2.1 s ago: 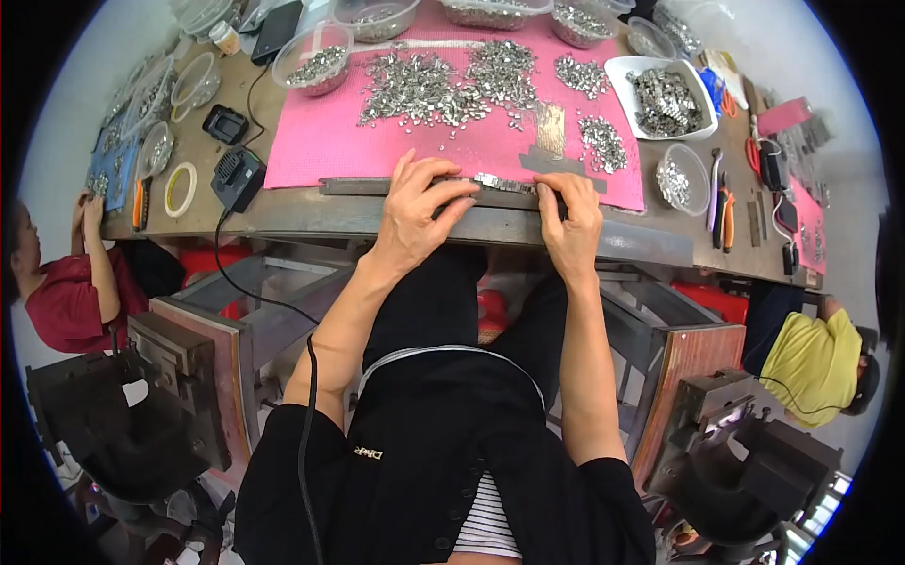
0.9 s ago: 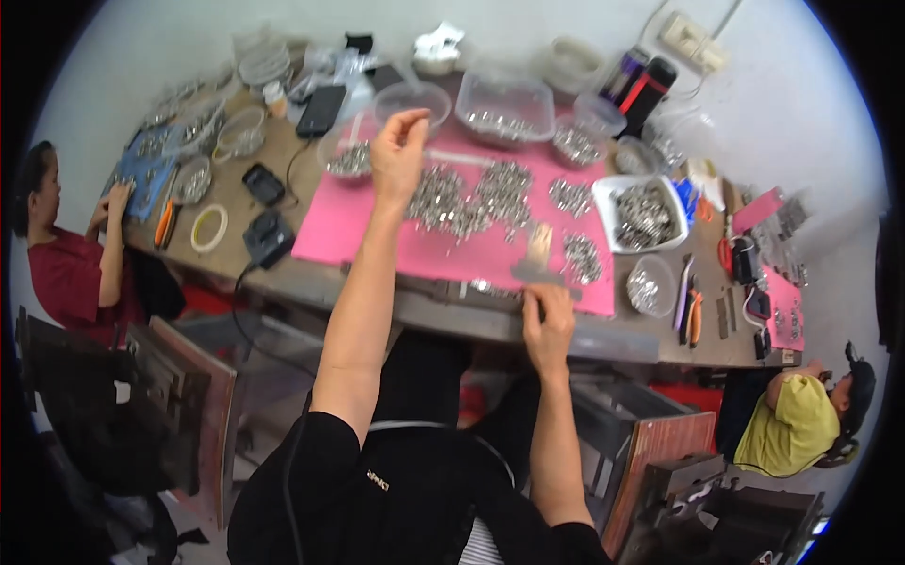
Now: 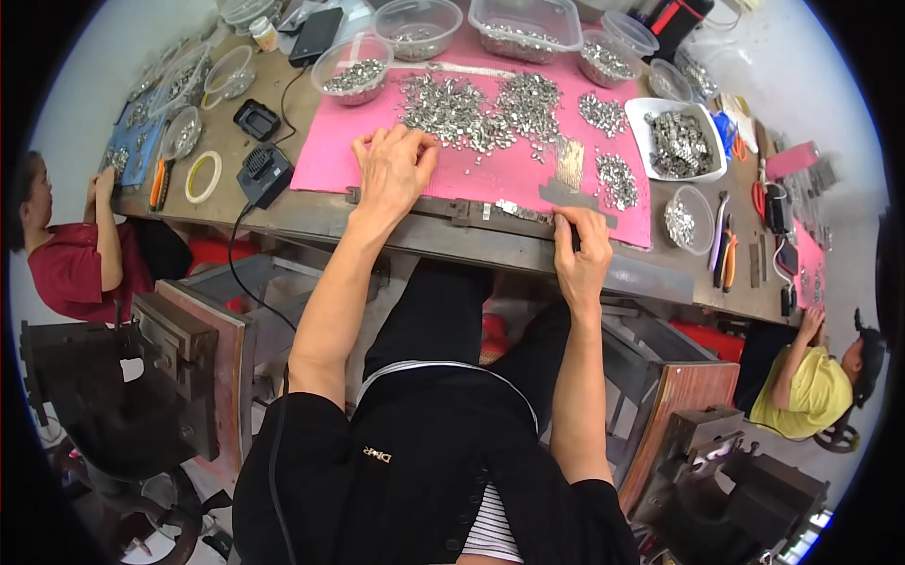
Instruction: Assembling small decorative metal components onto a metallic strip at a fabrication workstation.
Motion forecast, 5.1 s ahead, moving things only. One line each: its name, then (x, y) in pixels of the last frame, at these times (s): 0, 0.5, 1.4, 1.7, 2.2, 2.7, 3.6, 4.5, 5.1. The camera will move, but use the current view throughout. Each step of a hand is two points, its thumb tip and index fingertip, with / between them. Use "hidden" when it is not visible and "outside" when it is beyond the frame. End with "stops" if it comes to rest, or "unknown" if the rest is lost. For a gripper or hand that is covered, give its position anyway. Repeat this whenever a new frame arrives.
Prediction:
long dark metal jig: (455, 212) (455, 212) (455, 212) (455, 212) (455, 212) (455, 212) (465, 213) (514, 235) (610, 293)
silver metal link strip: (523, 212) (523, 213) (523, 212) (523, 212) (523, 213) (519, 215) (521, 216) (534, 241) (614, 297)
left hand: (434, 151)/(428, 147) (487, 213)/(485, 207) (485, 211)/(485, 204) (487, 212)/(485, 205) (494, 200)/(492, 193) (485, 202)/(488, 194) (368, 205)/(359, 182) (510, 250)/(521, 229) (570, 264)/(585, 241)

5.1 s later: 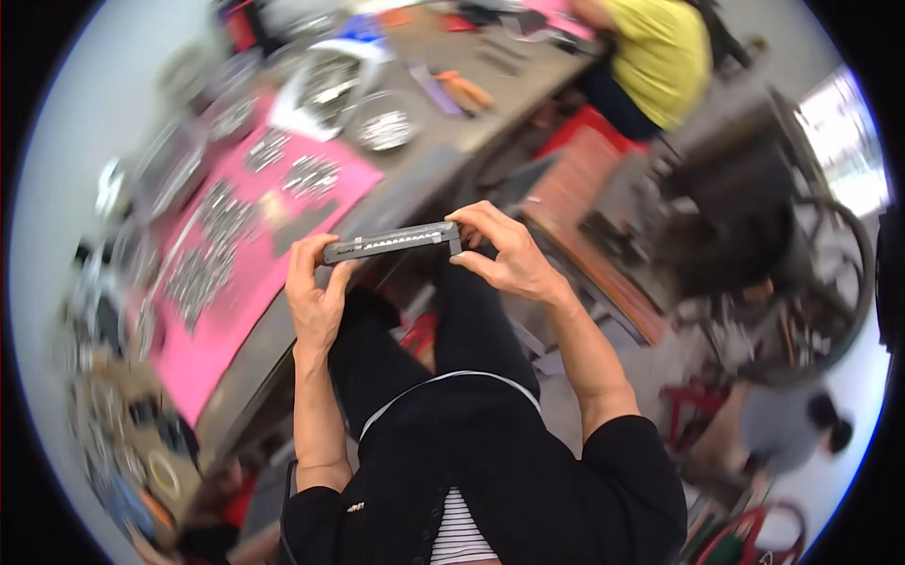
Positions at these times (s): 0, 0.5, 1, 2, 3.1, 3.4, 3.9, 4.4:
long dark metal jig: (392, 242) (632, 219) (638, 211) (646, 206) (647, 214) (648, 222) (455, 214) (293, 287)
silver metal link strip: (400, 239) (631, 222) (635, 214) hidden hidden hidden (477, 203) hidden
dark press handwheel: (803, 290) (803, 290) (803, 290) (801, 305) (802, 310) (801, 297) (780, 308) (780, 308)
left hand: (350, 260)/(336, 237) (621, 182)/(633, 172) (625, 245)/(628, 190) (642, 255)/(648, 195) (649, 200)/(669, 176) (639, 234)/(647, 220) (458, 225)/(447, 205) (291, 296)/(280, 286)
right hand: (460, 260)/(452, 221) (615, 264)/(638, 266) (784, 419)/(790, 428) (858, 333)/(852, 338) (861, 331)/(877, 328) unknown

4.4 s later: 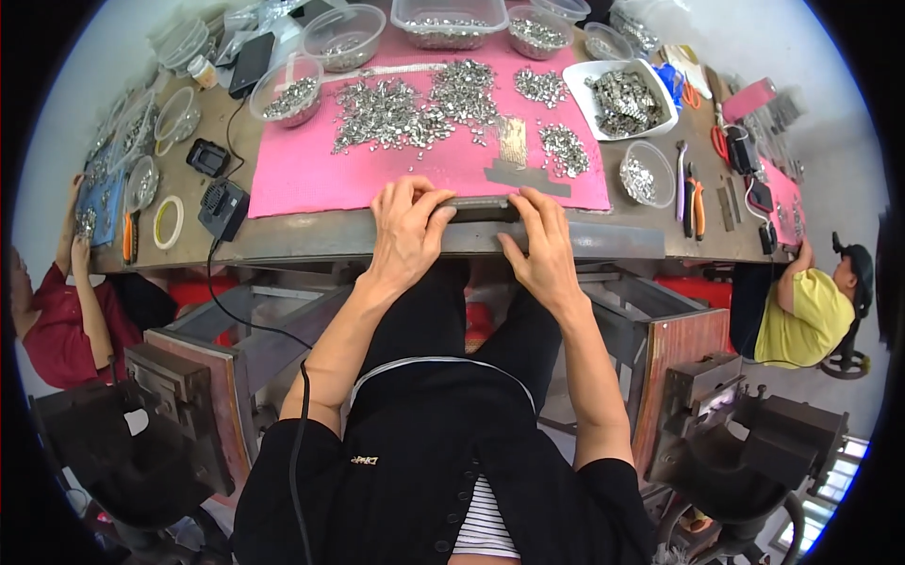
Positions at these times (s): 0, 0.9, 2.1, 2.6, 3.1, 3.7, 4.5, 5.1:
long dark metal jig: (460, 209) (410, 210) stops
left hand: (450, 214)/(450, 197) (386, 238)/(395, 225) (532, 174)/(552, 134) (522, 171)/(528, 162) (530, 174)/(530, 166) (478, 207)/(477, 200) (477, 201)/(475, 196) (466, 197)/(464, 187)
right hand: (504, 237)/(515, 195) (501, 222)/(519, 191) (555, 190)/(555, 158) (568, 194)/(564, 182) (546, 181)/(551, 175) (495, 207)/(499, 200) (546, 172)/(549, 167) (538, 186)/(541, 181)

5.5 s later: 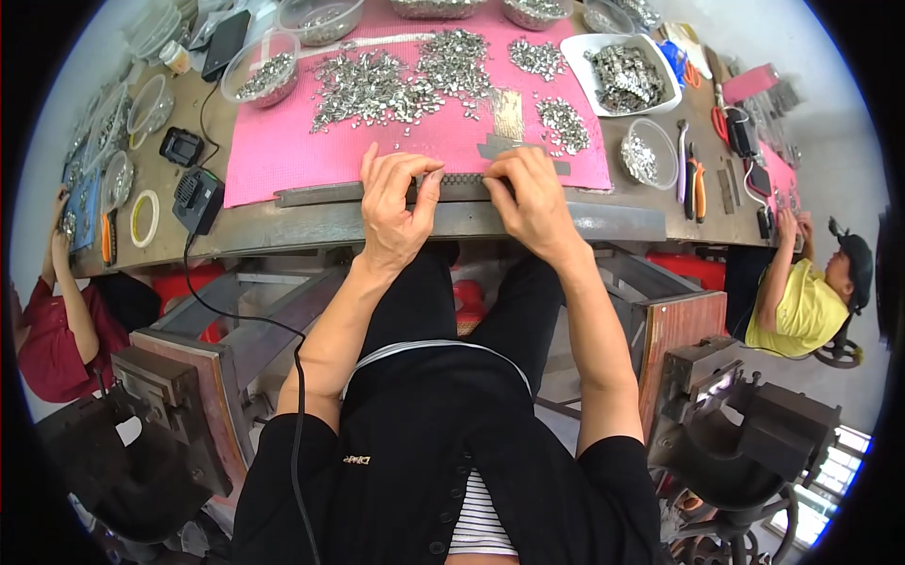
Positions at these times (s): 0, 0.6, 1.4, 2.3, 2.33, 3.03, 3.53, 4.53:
left hand: (437, 173)/(435, 165) (404, 158)/(405, 148) (471, 186)/(468, 177) (399, 139)/(395, 133) (400, 139)/(396, 133) (416, 157)/(414, 153) (420, 186)/(421, 176) (390, 157)/(393, 144)
right hand: (492, 181)/(497, 174) (646, 141)/(646, 131) (577, 159)/(579, 153) (554, 166)/(555, 157) (555, 166)/(555, 157) (553, 168)/(556, 162) (525, 178)/(529, 172) (511, 208)/(501, 181)

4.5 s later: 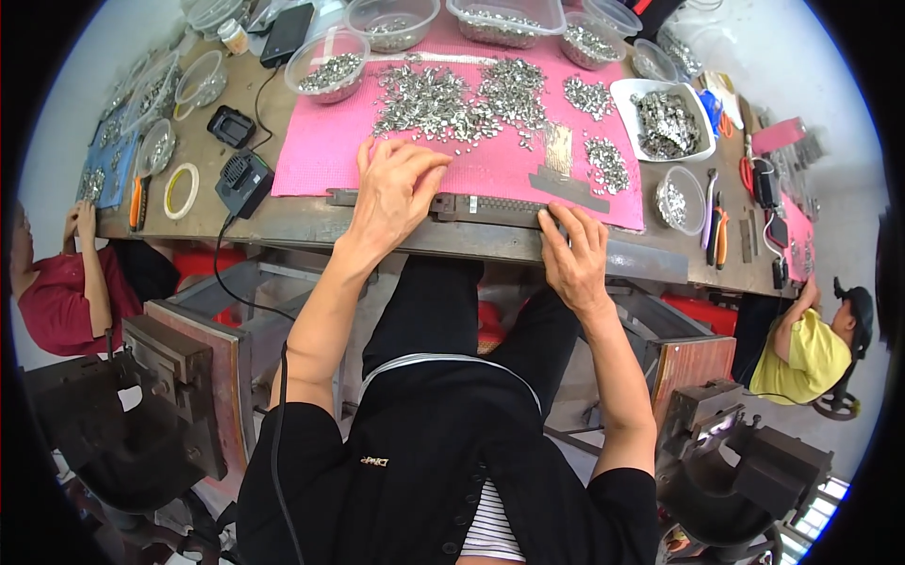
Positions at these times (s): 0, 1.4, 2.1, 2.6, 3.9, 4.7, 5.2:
left hand: (442, 174)/(445, 162) (465, 155)/(462, 148) (476, 207)/(475, 197) (458, 155)/(456, 124) (452, 154)/(450, 147) (489, 209)/(491, 199) (462, 161)/(462, 156)
right hand: (548, 237)/(543, 211) (477, 150)/(479, 145) (503, 210)/(507, 202) (507, 225)/(500, 205) (474, 155)/(471, 145) (512, 210)/(517, 203) (498, 169)/(498, 164)

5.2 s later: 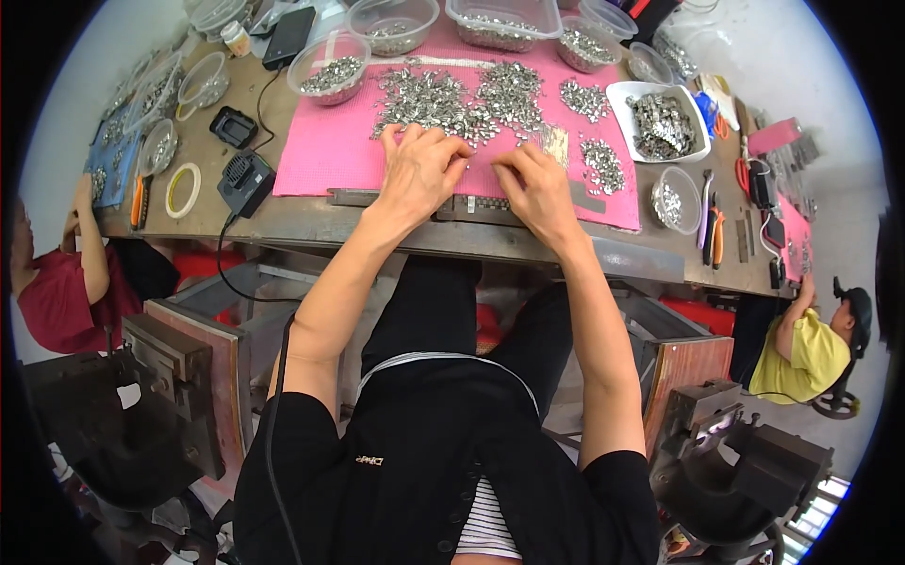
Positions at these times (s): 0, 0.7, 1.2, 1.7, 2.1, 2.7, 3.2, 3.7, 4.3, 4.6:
left hand: (462, 162)/(463, 157) (487, 194)/(485, 187) (500, 211)/(500, 201) (448, 162)/(448, 156) (445, 172)/(442, 166) (447, 169)/(444, 164) (458, 168)/(453, 163) (482, 165)/(476, 156) (475, 177)/(472, 171) (477, 207)/(477, 196)
right hand: (498, 170)/(498, 165) (516, 185)/(521, 180) (523, 215)/(525, 205) (513, 210)/(522, 197) (513, 156)/(507, 145) (518, 163)/(508, 152) (497, 147)/(497, 139) (496, 147)/(495, 142) (509, 170)/(511, 166) (517, 175)/(518, 171)

